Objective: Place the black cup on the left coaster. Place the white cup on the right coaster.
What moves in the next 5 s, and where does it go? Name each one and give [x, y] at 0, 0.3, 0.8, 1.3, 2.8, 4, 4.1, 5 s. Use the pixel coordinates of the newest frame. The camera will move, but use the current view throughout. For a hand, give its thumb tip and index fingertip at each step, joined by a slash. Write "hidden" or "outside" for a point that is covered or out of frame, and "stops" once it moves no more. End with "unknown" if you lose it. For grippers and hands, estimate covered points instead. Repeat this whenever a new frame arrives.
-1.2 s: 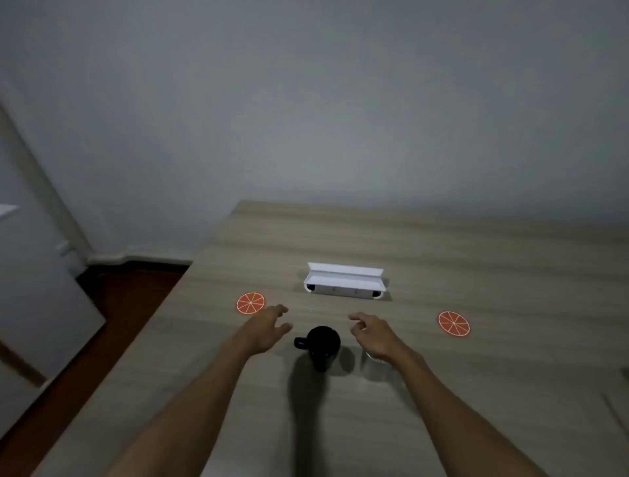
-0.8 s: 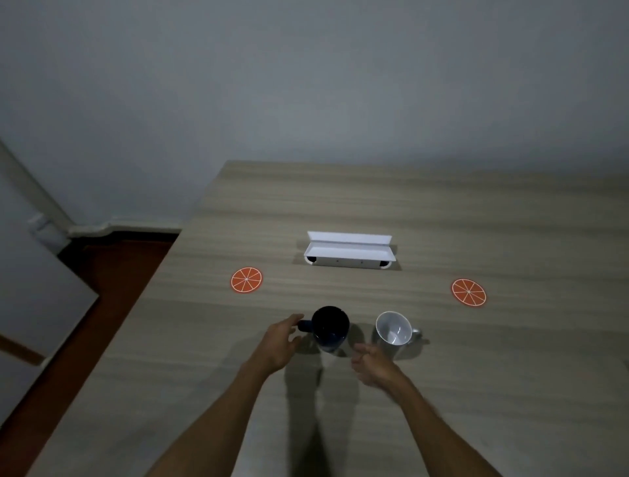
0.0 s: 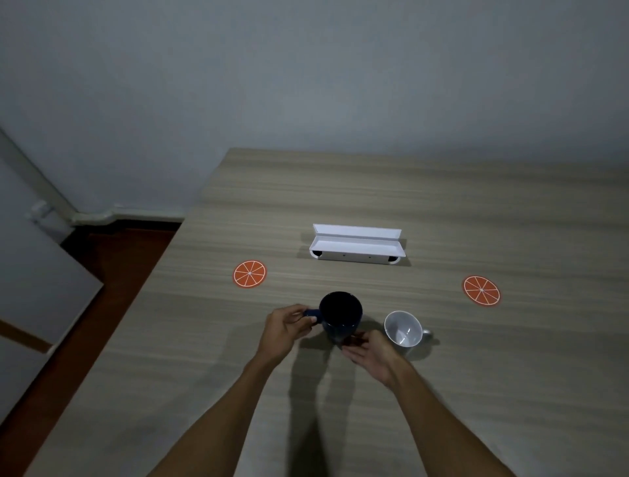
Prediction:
black cup: [340, 316] [319, 277] [257, 249] [246, 257] [241, 262] stops
white cup: [403, 331] [403, 331] [403, 331] [403, 331] [403, 331] [434, 268] [447, 264] [494, 275]
left hand: [312, 321]/[313, 314] [288, 283]/[290, 275] [227, 252]/[230, 247] [220, 262]/[223, 256] [368, 323]/[375, 326] [415, 263]/[418, 271] [429, 261]/[430, 267] [480, 275]/[490, 277]
right hand: [360, 341]/[344, 337] [345, 299]/[329, 296] [274, 266]/[263, 260] [261, 271]/[253, 265] [450, 331]/[437, 318] [468, 276]/[469, 271] [483, 272]/[484, 268] [522, 283]/[522, 278]

